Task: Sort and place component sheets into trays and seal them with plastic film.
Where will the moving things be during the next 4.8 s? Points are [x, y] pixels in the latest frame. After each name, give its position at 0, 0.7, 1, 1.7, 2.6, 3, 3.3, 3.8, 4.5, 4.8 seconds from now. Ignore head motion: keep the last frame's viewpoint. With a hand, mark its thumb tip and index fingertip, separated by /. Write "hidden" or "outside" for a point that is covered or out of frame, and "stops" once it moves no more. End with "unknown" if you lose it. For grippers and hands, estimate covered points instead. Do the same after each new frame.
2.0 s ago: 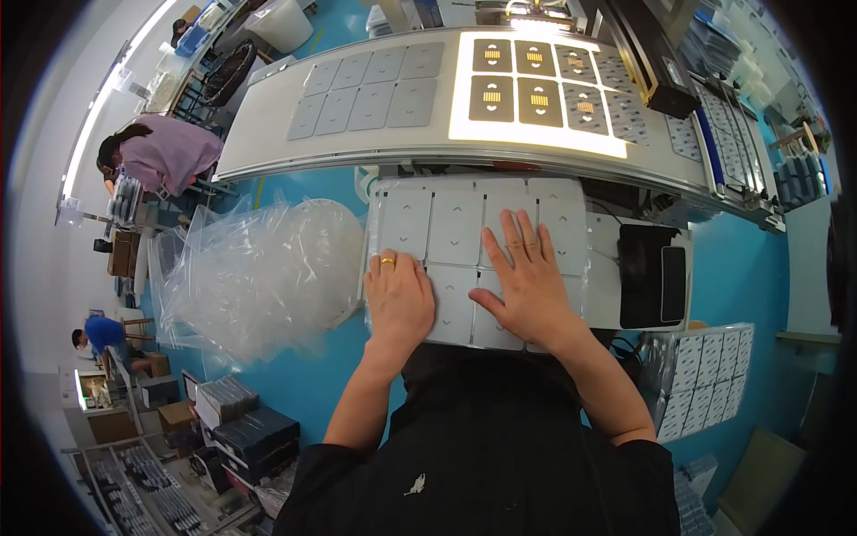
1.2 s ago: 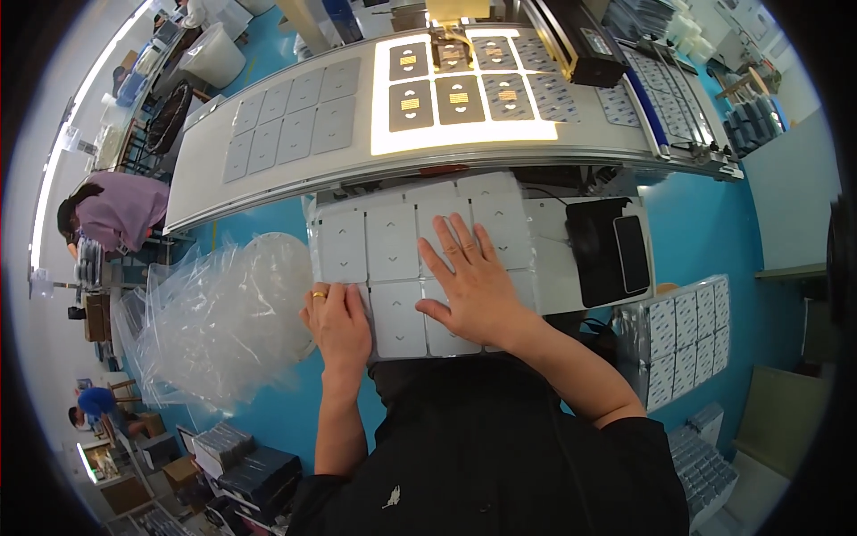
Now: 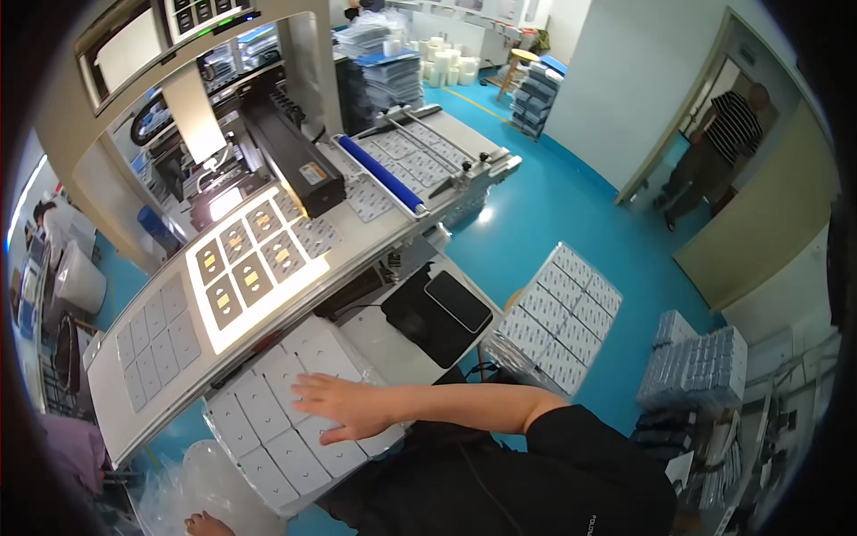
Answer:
white panel sheet with blue print: [399, 167] [413, 166] [402, 173] [504, 96] [566, 314] stops
left hand: [209, 513]/[208, 521] [276, 468]/[244, 471] [276, 472]/[247, 477] [277, 469]/[242, 471] [275, 465]/[240, 465] [276, 464]/[239, 465] [275, 464]/[236, 465] [262, 482]/[256, 484] [301, 497]/[302, 501] [304, 495]/[303, 503]
right hand: [331, 441]/[302, 401] [471, 141]/[477, 141] [463, 150]/[467, 154] [542, 66]/[547, 66] [621, 269]/[621, 268] [610, 281]/[611, 280] [609, 280]/[613, 278] [542, 264]/[547, 256] [389, 371]/[388, 365] [394, 370]/[393, 365]

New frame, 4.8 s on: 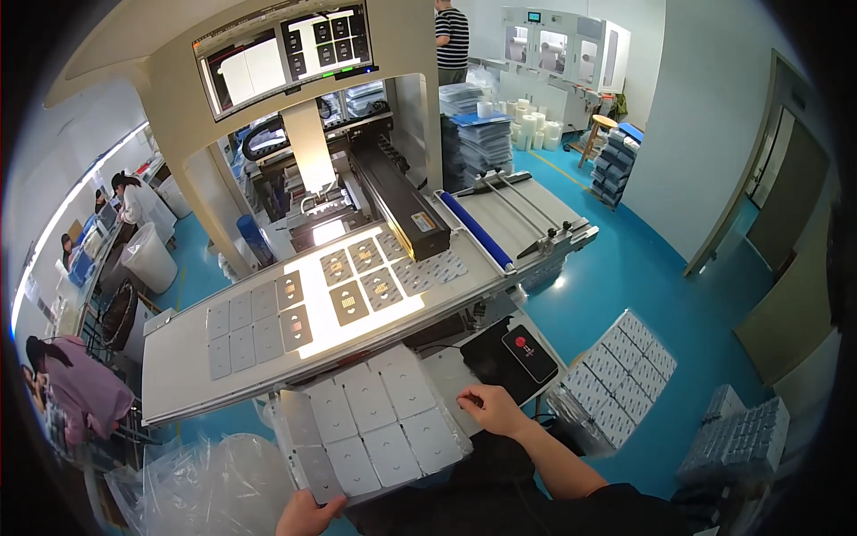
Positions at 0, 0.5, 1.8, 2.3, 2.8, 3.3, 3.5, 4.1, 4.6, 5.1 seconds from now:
gray eight-panel sheet: [367, 430] [367, 429] [239, 444] [204, 469] [168, 485] [144, 357] [175, 364] [184, 367] stops
left hand: [346, 496]/[340, 503] [347, 492]/[339, 495] [171, 489]/[165, 459] [143, 501]/[137, 483] [122, 458]/[114, 439] [93, 339]/[97, 338] [142, 384]/[143, 382] [181, 392]/[169, 403] [215, 387]/[185, 397] [212, 385]/[183, 394]
right hand: [464, 403]/[464, 399] [455, 405]/[456, 402] [465, 417]/[466, 414] [466, 415]/[467, 411] [468, 414]/[469, 409] [474, 410]/[476, 407] [473, 408]/[475, 405] [480, 407]/[486, 405] [469, 407]/[474, 405] [467, 407]/[470, 407]

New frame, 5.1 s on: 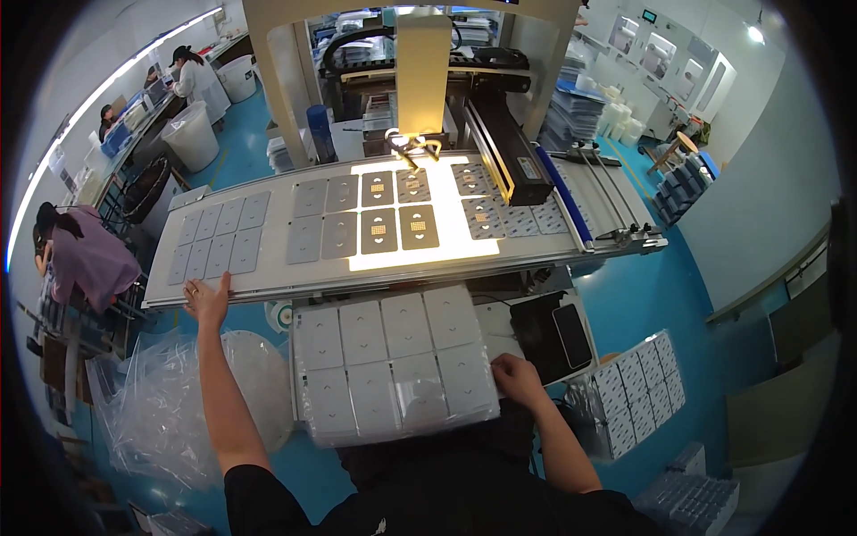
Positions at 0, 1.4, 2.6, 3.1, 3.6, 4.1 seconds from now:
left hand: [230, 275]/[194, 280] [231, 271]/[195, 280] [233, 271]/[194, 279] [279, 277]/[231, 266] [280, 263]/[253, 242] [278, 266]/[256, 243]

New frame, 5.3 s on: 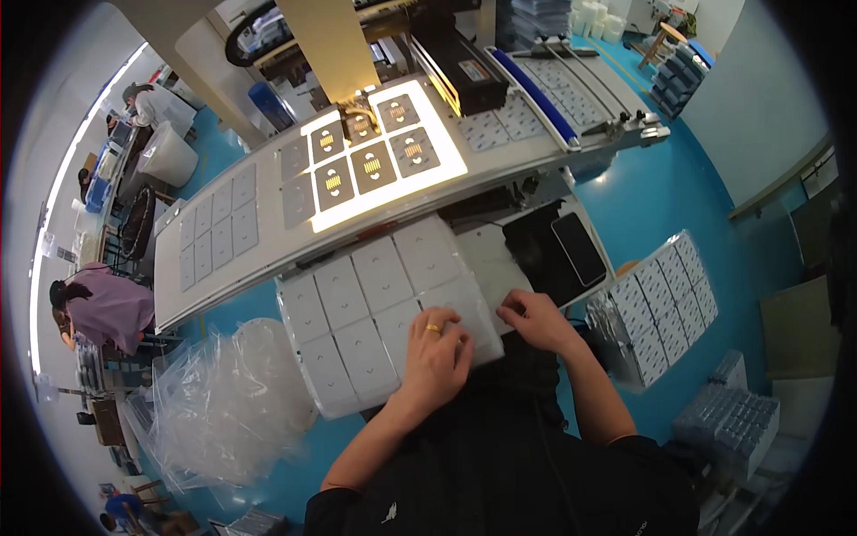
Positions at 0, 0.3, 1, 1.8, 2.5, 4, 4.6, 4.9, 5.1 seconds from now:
clear plastic film: [386, 316] [386, 316] [388, 316] [385, 313] [359, 317] [248, 374] [88, 332] [172, 429] [212, 426]
left hand: [471, 344]/[468, 337] [468, 341]/[463, 339] [470, 326]/[460, 331] [483, 297]/[460, 310] [406, 267]/[385, 288] [196, 292]/[200, 310] [59, 350]/[70, 361] [202, 406]/[185, 394] [246, 405]/[224, 398]
right hand: [504, 311]/[509, 310] [500, 326]/[504, 330] [497, 348]/[507, 362] [484, 343]/[496, 361] [488, 344]/[508, 351] [407, 328]/[421, 256] [414, 325]/[420, 258] stops

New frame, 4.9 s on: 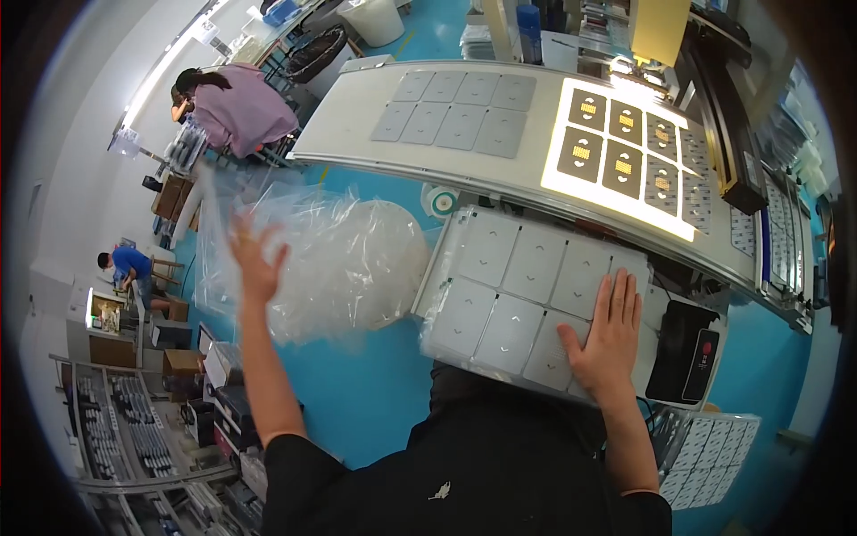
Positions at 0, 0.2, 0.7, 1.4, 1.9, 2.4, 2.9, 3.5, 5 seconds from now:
white panel sheet with blue print: [767, 230] [767, 230] [767, 230] [752, 213] [745, 209] [786, 229] hidden [738, 468] [706, 465]
clear plastic film: [248, 248] [289, 266] hidden hidden hidden hidden hidden hidden hidden
left hand: [299, 249]/[288, 227] [338, 271]/[320, 251] [430, 294]/[416, 270] [466, 310]/[432, 278] [470, 311]/[433, 279] [466, 309]/[430, 282] [468, 299]/[436, 279] [465, 288]/[439, 284] [457, 341]/[457, 346]
right hand: [570, 325]/[615, 277] [570, 326]/[616, 281] [709, 312]/[716, 287] [798, 268]/[799, 270] [797, 267]/[796, 269] [832, 270]/[833, 271] unknown

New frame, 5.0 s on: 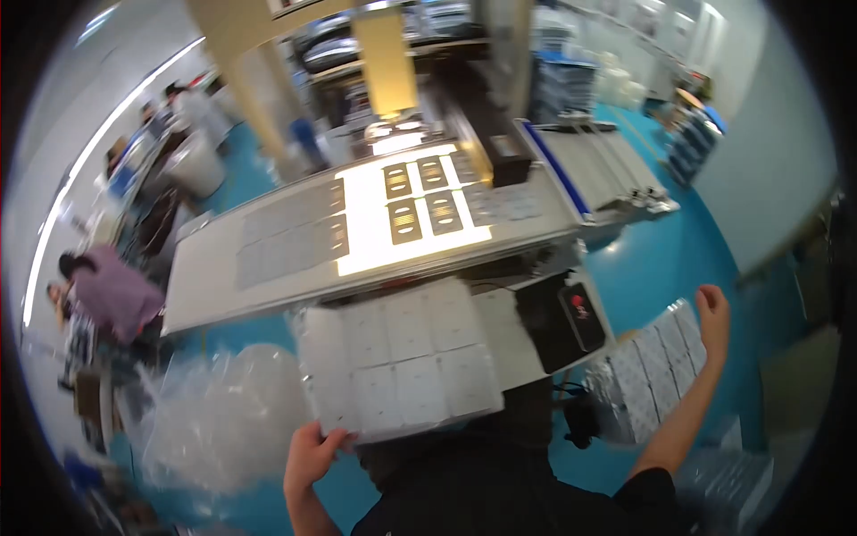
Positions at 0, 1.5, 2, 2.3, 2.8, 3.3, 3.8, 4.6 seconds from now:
gray eight-panel sheet: [394, 362] [135, 274] [221, 275] [205, 273] [214, 272] [193, 279] stops
left hand: [346, 431]/[351, 435] [78, 238]/[88, 232] [187, 298]/[189, 296] [177, 315]/[176, 313] [189, 302]/[179, 317] [211, 286]/[191, 299] [205, 294]/[192, 303] [226, 283]/[212, 291]
right hand: [701, 294]/[702, 292] [514, 350]/[508, 349] [529, 360]/[524, 361] [522, 362]/[519, 361] [526, 364]/[524, 364] [512, 348]/[511, 360] stops

